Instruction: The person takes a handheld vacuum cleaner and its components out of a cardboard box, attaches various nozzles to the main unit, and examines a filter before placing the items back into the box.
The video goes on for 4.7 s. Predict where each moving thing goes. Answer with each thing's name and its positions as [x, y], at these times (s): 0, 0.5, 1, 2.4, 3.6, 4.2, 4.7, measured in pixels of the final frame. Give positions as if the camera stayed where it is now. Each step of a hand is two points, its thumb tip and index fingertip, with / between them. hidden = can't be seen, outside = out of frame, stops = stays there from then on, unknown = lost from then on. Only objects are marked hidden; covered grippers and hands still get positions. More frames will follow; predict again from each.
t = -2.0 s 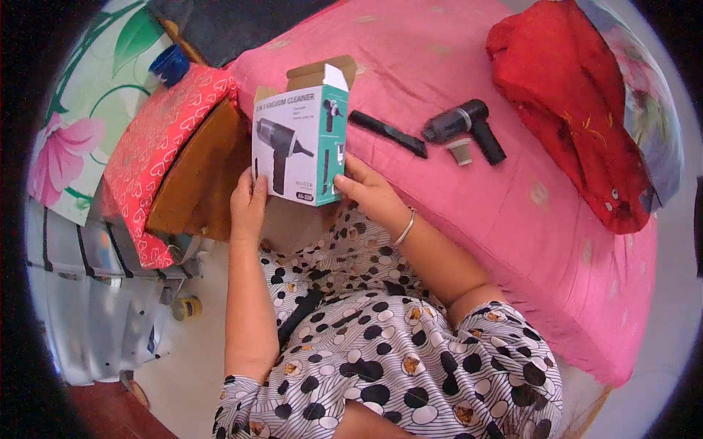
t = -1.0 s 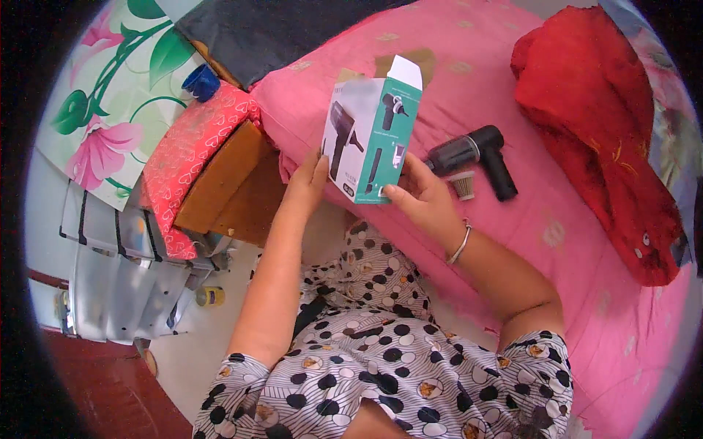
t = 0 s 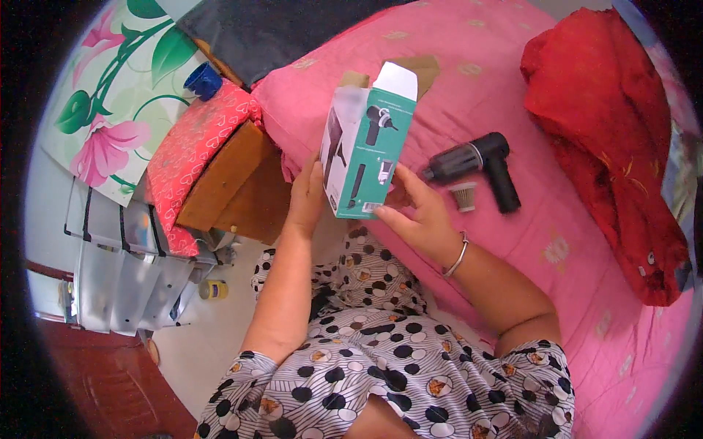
white and teal cardboard box: [368, 147] [369, 140] [385, 123] [373, 115] [373, 115] [373, 115] [393, 115]
black handheld vacuum body: [494, 158] [494, 158] [494, 158] [485, 122] [481, 128] [496, 131] [488, 129]
translucent grey dust cup: [451, 165] [451, 165] [451, 165] [451, 135] [451, 150] [456, 153] [456, 153]
small black funnel nozzle: hidden hidden hidden [462, 126] [468, 136] [492, 138] [490, 137]
left hand: [318, 165]/[327, 149] [320, 158]/[328, 145] [349, 154]/[323, 128] [466, 132]/[452, 124] [463, 159]/[453, 146] [451, 138]/[452, 121] [398, 147]/[379, 101]
right hand: [377, 212]/[386, 160] [384, 202]/[396, 151] [414, 182]/[421, 144] [474, 138]/[503, 88] [477, 146]/[498, 97] [498, 151]/[513, 107] [494, 152]/[508, 106]

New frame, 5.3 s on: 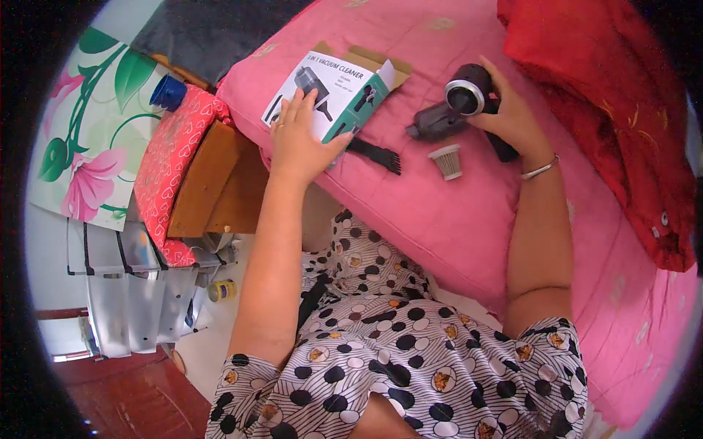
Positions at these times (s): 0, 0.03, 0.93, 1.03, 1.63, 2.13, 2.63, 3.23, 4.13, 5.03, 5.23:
white and teal cardboard box: [332, 100] [333, 100] [334, 100] [333, 101] [314, 106] [314, 105] [337, 97] [328, 105] stops
black handheld vacuum body: [472, 90] [472, 90] [469, 89] [466, 89] [451, 95] [448, 96] [456, 96] [421, 129] [404, 133] [408, 139] [408, 140]
small black funnel nozzle: [461, 101] [461, 101] [459, 106] [457, 107] [450, 117] [452, 116] [472, 99] [450, 103] [430, 117] [458, 103] [464, 107]
left hand: [346, 137]/[312, 90] [346, 137]/[312, 90] [346, 136]/[313, 89] [341, 135]/[310, 90] [294, 135]/[280, 98] [292, 131]/[281, 95] [350, 126]/[327, 74] [439, 152]/[403, 114] [423, 150]/[391, 120] [423, 155]/[394, 118] [423, 156]/[394, 120]
right hand: [467, 119]/[480, 59] [466, 119]/[478, 59] [469, 121]/[475, 59] [466, 122]/[470, 60] [454, 129]/[453, 61] [451, 134]/[448, 66] [467, 128]/[445, 78] [450, 118]/[448, 108] [418, 104]/[430, 111] [472, 97]/[460, 99] [469, 99]/[456, 96]

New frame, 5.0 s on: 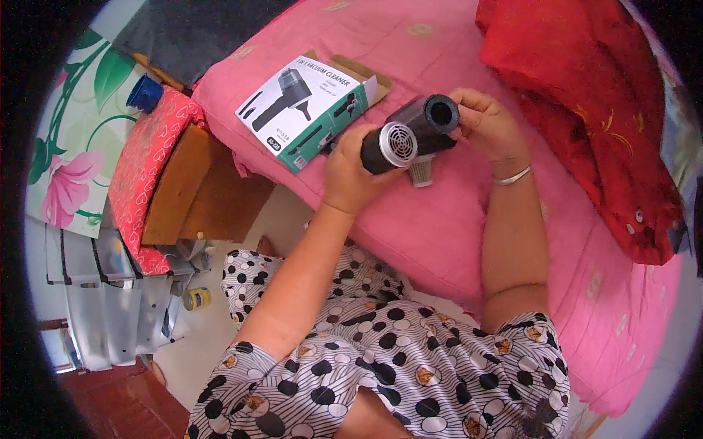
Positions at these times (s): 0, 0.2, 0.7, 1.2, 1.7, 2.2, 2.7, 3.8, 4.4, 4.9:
black handheld vacuum body: [390, 148] [390, 149] [392, 146] [393, 147] [393, 147] [392, 144] [391, 145] [376, 133] [378, 134] [372, 142]
small black funnel nozzle: [442, 114] [447, 118] [456, 110] [454, 108] [452, 118] [446, 118] [451, 112] [457, 105] stops
white pleated cone filter: [421, 172] [421, 172] [421, 172] [421, 172] [421, 172] [421, 172] [421, 172] [422, 166] [425, 131] [403, 127]
left hand: [404, 164]/[376, 127] [403, 164]/[377, 129] [408, 163]/[381, 126] [405, 164]/[380, 123] [410, 170]/[380, 122] [409, 167]/[381, 123] [409, 167]/[381, 124] [395, 152]/[355, 118] [393, 149]/[361, 114] [393, 152]/[366, 119]
right hand: [457, 109]/[445, 110] [453, 111]/[440, 107] [467, 107]/[445, 101] [469, 100]/[449, 100] [467, 110]/[453, 103] [458, 118]/[451, 108] [455, 97]/[453, 99] [433, 166]/[432, 149] [432, 144]/[424, 112] [403, 144]/[400, 117]

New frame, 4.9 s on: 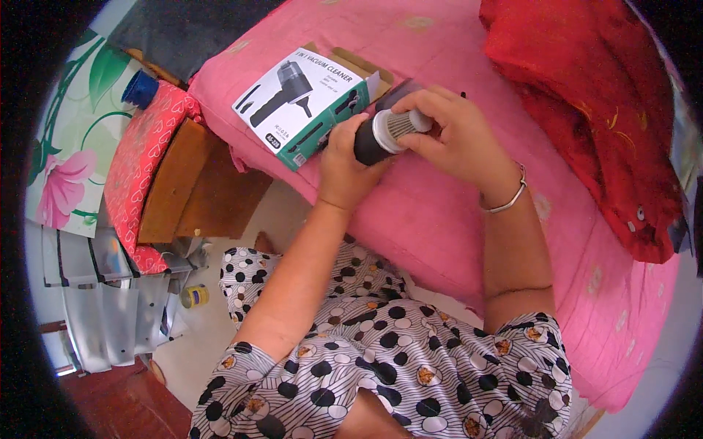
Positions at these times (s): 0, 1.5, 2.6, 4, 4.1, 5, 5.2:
black handheld vacuum body: [373, 139] [372, 153] [366, 162] [374, 160] [374, 162] [369, 158] [367, 160]
white pleated cone filter: [405, 124] [399, 141] [381, 143] [382, 143] [381, 145] [376, 140] [378, 139]
left hand: [395, 150]/[367, 115] [392, 167]/[365, 129] [396, 165]/[374, 123] [401, 155]/[384, 119] [401, 156]/[384, 119] [398, 150]/[379, 118] [397, 153]/[375, 121]
right hand: [407, 143]/[404, 114] [400, 161]/[402, 129] [381, 159]/[385, 129] [385, 138]/[399, 125] [385, 137]/[397, 125] [381, 116]/[393, 117] [374, 134]/[390, 123]

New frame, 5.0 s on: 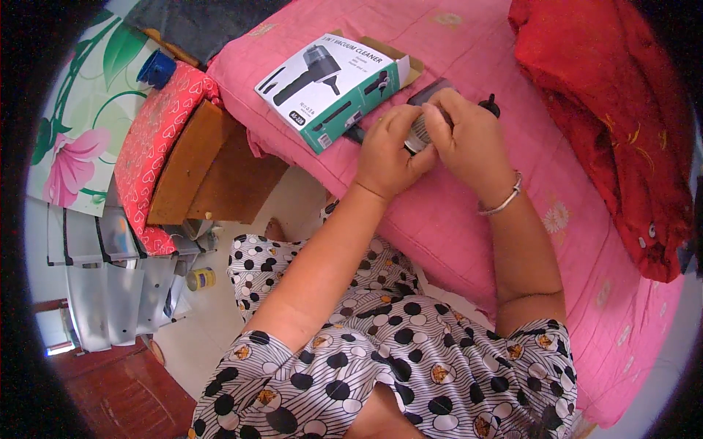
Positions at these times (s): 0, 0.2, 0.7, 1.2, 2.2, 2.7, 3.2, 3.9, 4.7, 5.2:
black handheld vacuum body: [410, 149] [407, 152] [411, 156] [410, 155] [410, 152] [410, 152] [410, 152] [407, 150] [417, 153] [433, 147]
white pleated cone filter: [421, 132] [423, 131] [423, 139] [429, 134] [427, 133] [423, 135] [424, 135] [421, 130] [431, 136] [443, 134]
left hand: [438, 144]/[422, 110] [437, 147]/[418, 113] [438, 152]/[425, 118] [438, 149]/[422, 115] [437, 148]/[423, 116] [436, 149]/[423, 115] [440, 149]/[424, 117] [432, 145]/[418, 111] [441, 154]/[427, 116] [454, 153]/[438, 114]
right hand: [428, 108]/[438, 111] [419, 126]/[434, 116] [425, 124]/[439, 125] [425, 142]/[433, 121] [428, 135]/[442, 124] [424, 128]/[440, 121] [434, 135]/[439, 121] [422, 123]/[436, 115] [467, 135]/[457, 114] [536, 98]/[534, 87]

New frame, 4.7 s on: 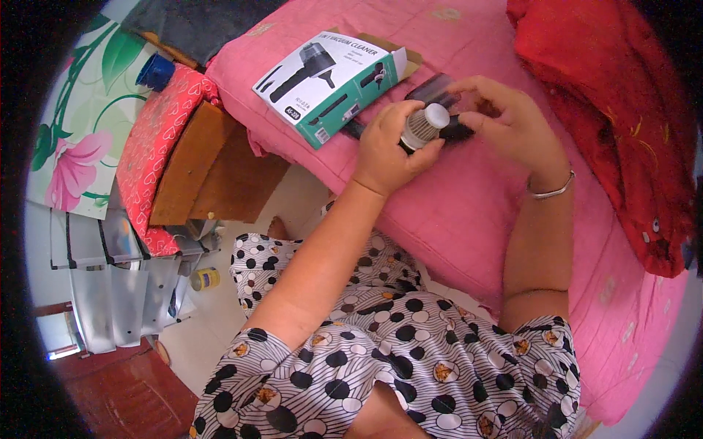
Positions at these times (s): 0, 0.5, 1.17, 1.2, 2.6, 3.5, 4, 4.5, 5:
black handheld vacuum body: [412, 143] [428, 136] [422, 138] [422, 139] [421, 139] [418, 131] [427, 118] [433, 125] [441, 128]
small black funnel nozzle: [488, 104] [488, 104] [462, 101] [462, 100] [472, 94] [474, 118] [479, 100] [479, 100] [488, 104]
white pleated cone filter: [425, 125] [438, 122] [434, 123] [434, 122] [436, 121] [433, 110] [440, 90] [446, 86] [455, 93]
left hand: [437, 143]/[420, 104] [450, 142]/[432, 102] [448, 143]/[430, 98] [448, 143]/[430, 98] [447, 143]/[426, 96] [447, 134]/[423, 91] [453, 107]/[430, 84] [460, 104]/[431, 90] [470, 109]/[438, 104]
right hand: [462, 122]/[450, 100] [533, 84]/[530, 73] [470, 98]/[463, 90] [466, 102]/[458, 93] [489, 74]/[467, 81] [459, 117]/[446, 88] [466, 88]/[453, 64] [466, 88]/[456, 66] [476, 90]/[459, 72]

